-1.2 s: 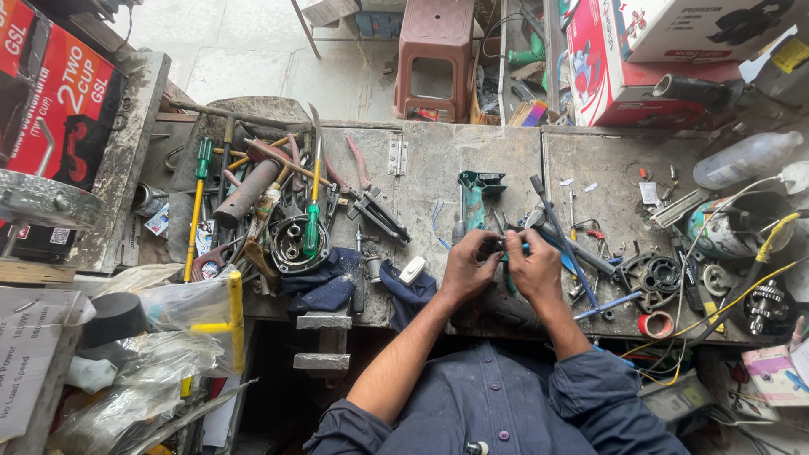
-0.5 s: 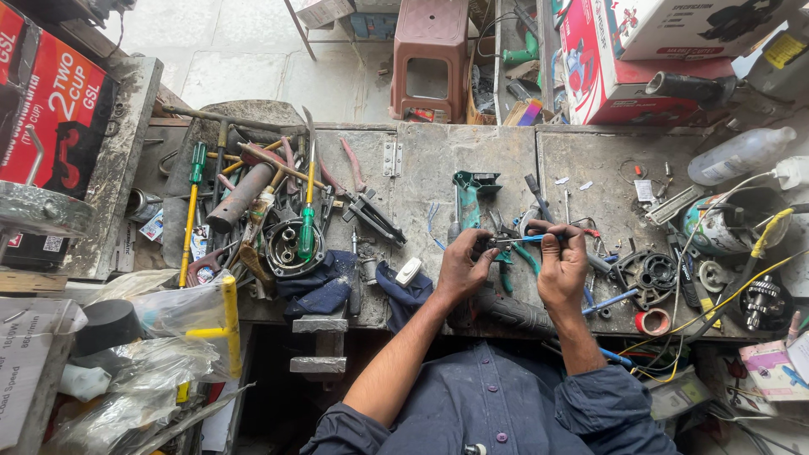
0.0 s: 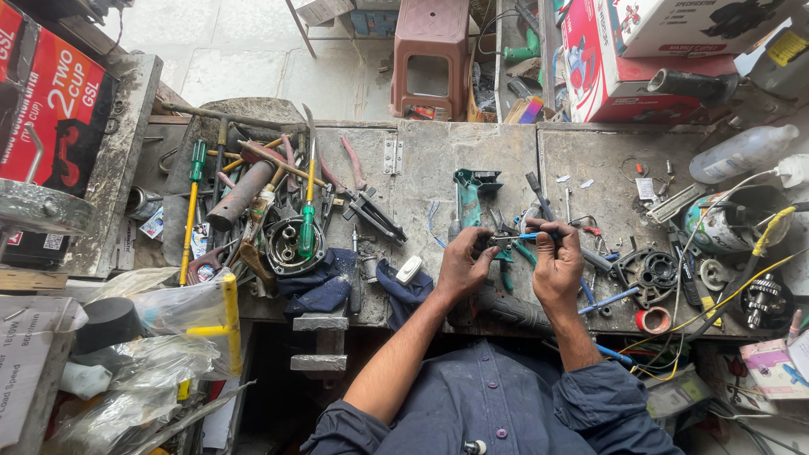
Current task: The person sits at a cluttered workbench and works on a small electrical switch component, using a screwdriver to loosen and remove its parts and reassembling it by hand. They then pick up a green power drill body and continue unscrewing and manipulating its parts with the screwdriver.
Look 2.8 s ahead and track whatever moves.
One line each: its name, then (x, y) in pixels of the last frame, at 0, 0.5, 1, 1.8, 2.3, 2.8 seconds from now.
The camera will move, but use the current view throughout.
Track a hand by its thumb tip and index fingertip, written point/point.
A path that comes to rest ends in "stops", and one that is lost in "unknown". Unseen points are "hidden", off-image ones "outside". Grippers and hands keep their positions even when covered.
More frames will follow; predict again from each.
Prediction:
right hand: (540, 234)/(542, 228) (542, 234)/(541, 225) (530, 235)/(538, 211) (541, 231)/(541, 213) (537, 231)/(538, 218) (530, 230)/(534, 217)

